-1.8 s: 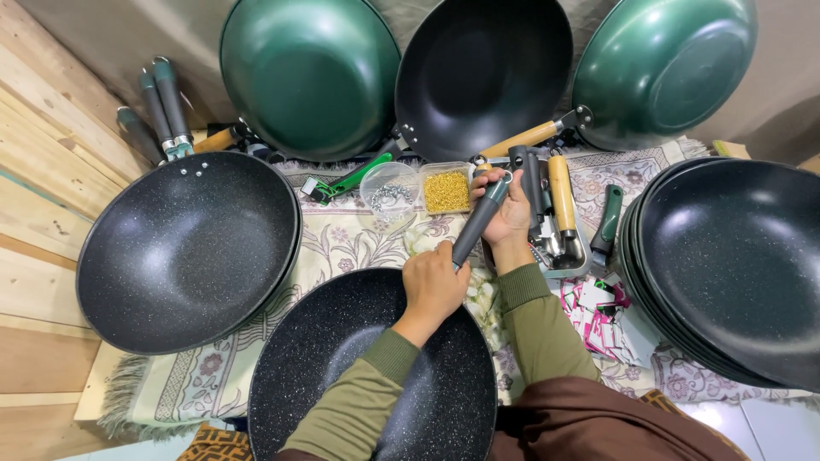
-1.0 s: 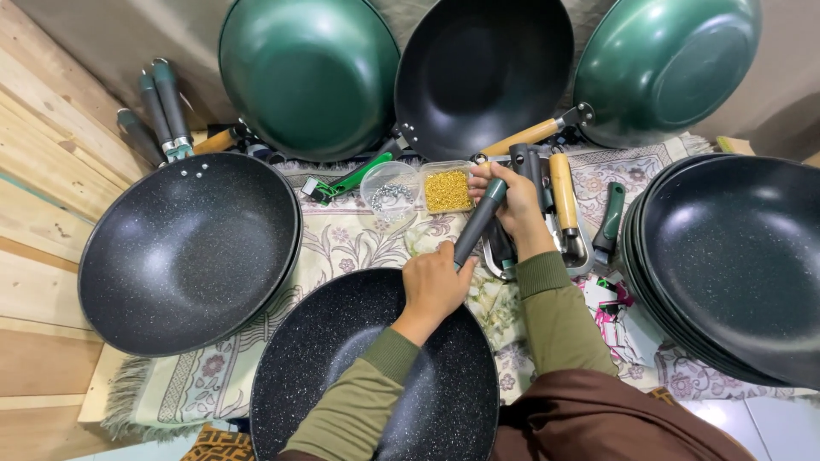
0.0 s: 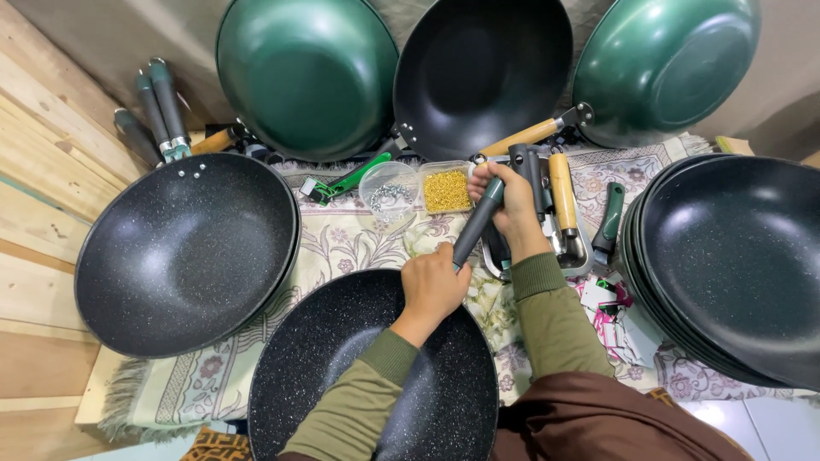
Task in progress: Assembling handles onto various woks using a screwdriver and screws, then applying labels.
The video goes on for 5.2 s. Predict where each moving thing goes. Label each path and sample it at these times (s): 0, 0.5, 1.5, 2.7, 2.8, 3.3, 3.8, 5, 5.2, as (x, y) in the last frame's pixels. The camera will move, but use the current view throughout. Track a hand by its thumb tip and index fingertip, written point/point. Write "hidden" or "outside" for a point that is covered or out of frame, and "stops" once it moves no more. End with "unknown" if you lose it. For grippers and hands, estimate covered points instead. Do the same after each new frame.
metal hanging-ring screw of wok handle: (501, 178) (499, 176) (498, 178) (540, 166) stops
small gold safety pin: hidden hidden hidden hidden hidden hidden hidden (481, 157) (491, 175)
left hand: (463, 264)/(447, 264) (462, 264)/(446, 263) (464, 264)/(446, 258) (447, 189)/(449, 183) (439, 181)/(438, 183) (439, 181)/(439, 187) (446, 183)/(444, 186) (460, 189)/(463, 184) (454, 197)/(455, 193)
right hand: (493, 161)/(478, 169) (496, 157)/(488, 179) (495, 160)/(485, 182) (454, 173)/(455, 172) (456, 187)/(457, 185) (454, 177)/(457, 179) (457, 172)/(461, 176) (489, 154)/(485, 163) (500, 168)/(497, 176)

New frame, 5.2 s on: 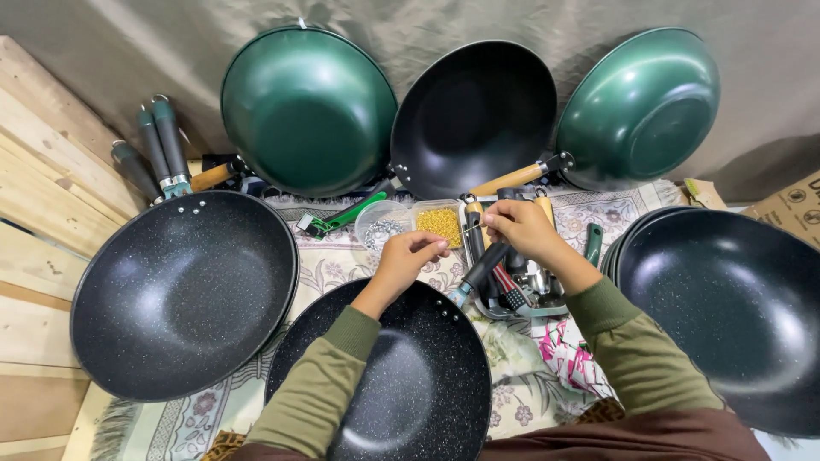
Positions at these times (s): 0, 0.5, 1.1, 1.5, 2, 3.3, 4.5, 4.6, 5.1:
small gold safety pin: (479, 223) (496, 263) (524, 249) (532, 240) (529, 239) (519, 245) (521, 243) (520, 244) (488, 268)
pink and white label tag: hidden hidden hidden hidden hidden (568, 338) (542, 331) (533, 318) (465, 294)
left hand: (445, 245)/(446, 240) (487, 261)/(482, 259) (525, 249)/(520, 255) (535, 242)/(528, 255) (590, 351)/(580, 346) (561, 389)/(588, 366) (546, 343)/(520, 333) (543, 332)/(518, 329) (473, 310)/(459, 283)
right hand: (487, 217)/(485, 224) (507, 262)/(510, 268) (532, 257)/(525, 245) (539, 237)/(534, 236) (538, 236)/(533, 237) (525, 246)/(522, 248) (530, 242)/(526, 241) (527, 243)/(523, 242) (501, 270)/(493, 265)

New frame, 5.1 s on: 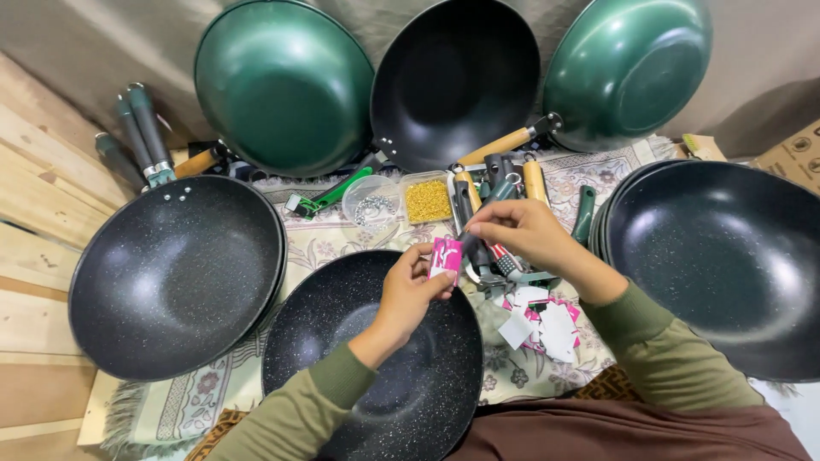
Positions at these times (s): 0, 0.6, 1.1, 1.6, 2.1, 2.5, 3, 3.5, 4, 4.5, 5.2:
small gold safety pin: (465, 230) (433, 244) (434, 243) (438, 245) (434, 255) (430, 259) (426, 255) (424, 247) (426, 248) (426, 258) (441, 234)
pink and white label tag: (446, 259) (437, 266) (436, 267) (440, 272) (427, 279) (426, 284) (420, 280) (410, 261) (406, 262) (432, 286) (440, 246)
left hand: (454, 274)/(441, 249) (446, 280)/(428, 245) (446, 281)/(428, 245) (418, 260)/(433, 251) (427, 258)/(433, 249) (432, 260)/(436, 264) (428, 254)/(430, 264) (406, 242)/(409, 253) (398, 239)/(402, 253) (398, 238)/(404, 250) (417, 235)/(417, 245)
right hand: (477, 231)/(471, 226) (445, 244)/(439, 236) (444, 245)/(439, 240) (445, 244)/(444, 243) (439, 254)/(439, 255) (439, 255)/(436, 257) (435, 255)/(431, 252) (437, 249)/(431, 245) (440, 250)/(434, 245) (438, 257)/(432, 250) (456, 244)/(449, 226)

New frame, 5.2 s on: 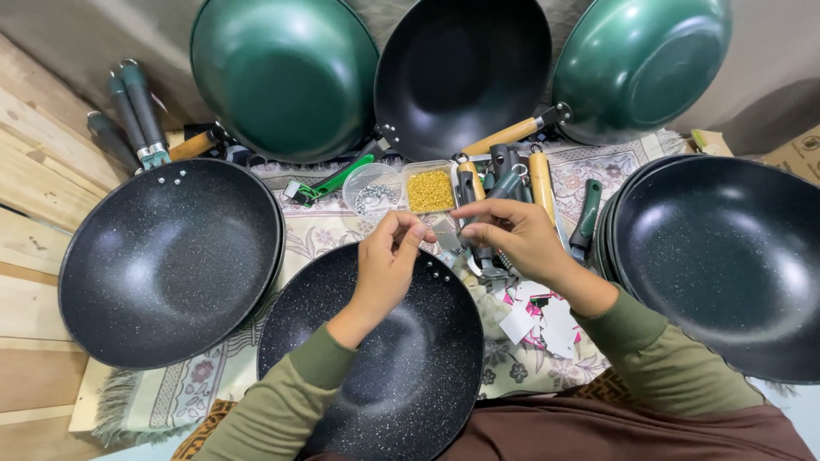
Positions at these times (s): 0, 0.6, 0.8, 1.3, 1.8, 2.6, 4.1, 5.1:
small gold safety pin: (447, 222) (517, 178) (526, 173) (530, 176) hidden hidden (522, 165) (521, 166)
pink and white label tag: (446, 234) (518, 202) (528, 201) (530, 208) hidden hidden hidden hidden
left hand: (423, 223)/(423, 232) (518, 175)/(512, 182) (519, 168)/(513, 173) (527, 180)/(526, 163) (521, 186)/(521, 164) (524, 174)/(522, 172) (517, 162)/(515, 162) (518, 164)/(515, 159)
right hand: (462, 233)/(456, 214) (522, 184)/(522, 177) (537, 178)/(538, 174) (539, 181)/(537, 180) (526, 173)/(521, 173) (521, 175)/(518, 171) (544, 185)/(530, 161) (528, 171)/(531, 161)

